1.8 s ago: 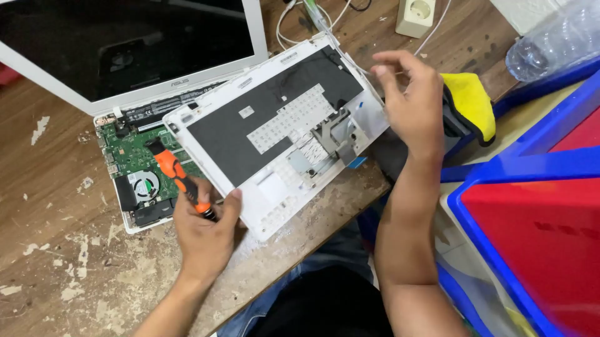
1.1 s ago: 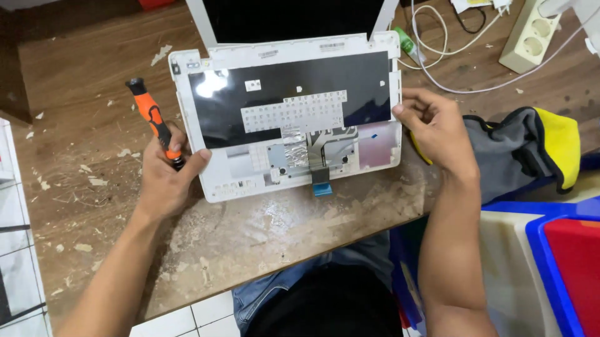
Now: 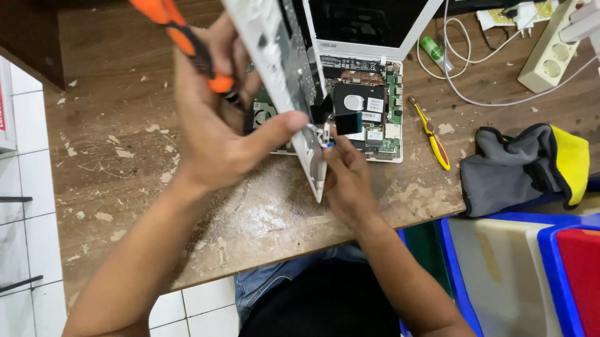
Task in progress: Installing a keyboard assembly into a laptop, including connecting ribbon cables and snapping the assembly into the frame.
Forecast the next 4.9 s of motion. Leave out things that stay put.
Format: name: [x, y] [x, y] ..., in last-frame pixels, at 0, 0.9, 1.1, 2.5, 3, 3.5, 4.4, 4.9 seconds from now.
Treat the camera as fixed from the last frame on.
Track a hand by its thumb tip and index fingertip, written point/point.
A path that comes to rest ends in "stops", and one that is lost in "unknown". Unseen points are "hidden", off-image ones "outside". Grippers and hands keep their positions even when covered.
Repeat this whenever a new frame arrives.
white laptop keyboard assembly: [286, 80] [338, 96] [344, 88] [330, 84] [334, 78] [334, 78] [332, 82] [331, 88]
orange and black screwdriver: [190, 45] [398, 167] [379, 135] [306, 153] [282, 164] [235, 168] [223, 151] [215, 141]
left hand: [299, 116]/[242, 60] [348, 153]/[367, 152] [325, 131]/[358, 124] [294, 115]/[278, 139] [277, 170]/[265, 160] [224, 175]/[223, 162] [252, 145]/[256, 149] [303, 135]/[299, 133]
right hand: [329, 150]/[328, 129] [263, 115]/[238, 114] [257, 154]/[240, 139] [316, 133]/[331, 134] [329, 137]/[335, 134] [335, 135]/[337, 133] [330, 143]/[332, 139] [326, 148]/[331, 142]

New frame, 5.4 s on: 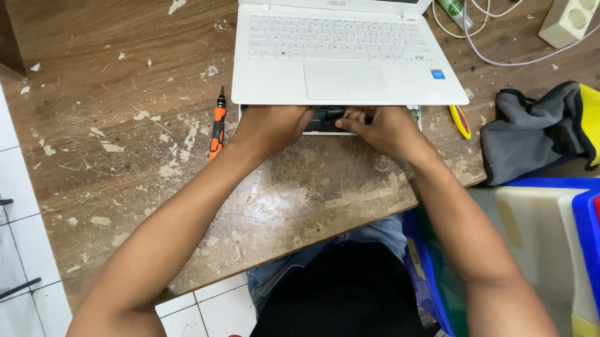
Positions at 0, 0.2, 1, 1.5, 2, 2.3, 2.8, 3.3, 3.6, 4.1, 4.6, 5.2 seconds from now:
left hand: [313, 115]/[305, 112] [310, 115]/[301, 112] [310, 130]/[300, 117] [317, 118]/[302, 109] [315, 119]/[306, 105] [311, 138]/[305, 118] [323, 135]/[311, 96] [312, 133]/[310, 106] [316, 122]/[310, 110] [319, 111]/[307, 104] [321, 122]/[309, 108] [323, 120]/[309, 98]
right hand: [348, 134]/[351, 126] [347, 133]/[352, 124] [346, 121]/[351, 113] [343, 127]/[348, 124] [339, 129]/[344, 126] [341, 129]/[344, 125] [337, 131]/[341, 126] [333, 126]/[332, 122] [332, 129]/[331, 121] [330, 119]/[331, 117] [328, 115]/[331, 111] [334, 127]/[335, 117]

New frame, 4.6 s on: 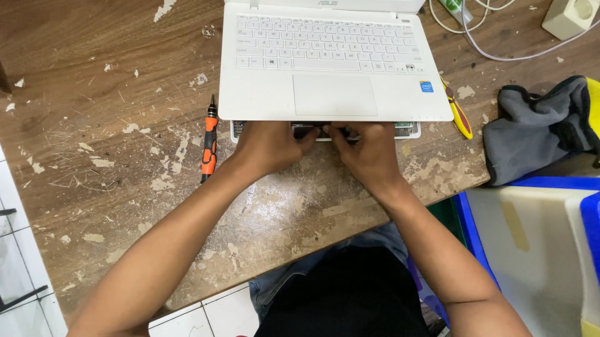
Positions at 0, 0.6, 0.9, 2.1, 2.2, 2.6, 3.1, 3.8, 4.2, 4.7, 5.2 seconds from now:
left hand: [317, 130]/[304, 115] [319, 128]/[304, 106] [320, 125]/[302, 100] [330, 122]/[309, 108] [330, 123]/[308, 111] [326, 126]/[308, 111] [315, 131]/[307, 106] [293, 105]/[288, 92] [301, 108]/[303, 114] [313, 129]/[318, 114] [299, 136]/[313, 130]
right hand: [324, 123]/[326, 119] [330, 135]/[331, 125] [338, 143]/[332, 134] [331, 120]/[337, 121] [331, 120]/[337, 120] [336, 121]/[341, 120] [334, 124]/[342, 125] [339, 113]/[333, 109] [334, 121]/[331, 110] [324, 110]/[324, 102] [320, 116]/[324, 106]

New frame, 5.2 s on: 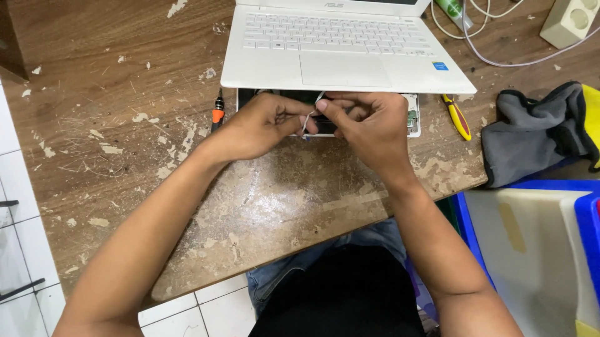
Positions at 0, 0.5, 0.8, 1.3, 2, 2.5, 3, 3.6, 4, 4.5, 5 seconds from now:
left hand: [302, 126]/[316, 122] [301, 130]/[316, 127] [304, 119]/[319, 122] [310, 128]/[315, 127] [317, 137]/[320, 129] [306, 123]/[309, 120] [307, 125]/[308, 119] [305, 118]/[298, 109] [305, 115]/[298, 106] [305, 117]/[297, 108] [296, 129]/[294, 118]
right hand: [324, 108]/[327, 98] [314, 107]/[318, 102] [318, 102]/[319, 103] [324, 102]/[325, 105] [322, 111]/[320, 107] [338, 113]/[327, 105] [338, 123]/[329, 113] [333, 125]/[320, 116] [337, 126]/[319, 118] [337, 123]/[321, 111] [333, 122]/[324, 113]

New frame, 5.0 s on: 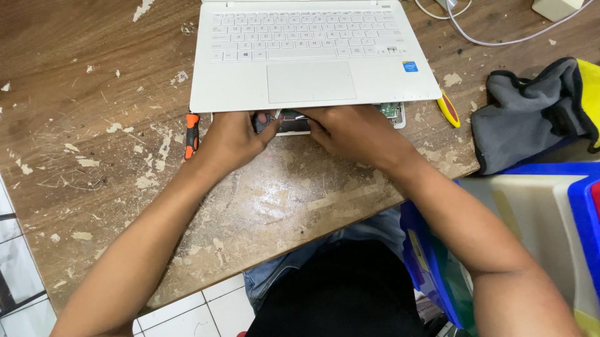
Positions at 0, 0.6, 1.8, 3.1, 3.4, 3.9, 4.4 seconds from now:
left hand: [273, 128]/[270, 118] [278, 131]/[272, 124] [280, 121]/[267, 123] [283, 128]/[272, 126] [283, 127]/[272, 125] [283, 127]/[271, 124] [287, 122]/[271, 119]

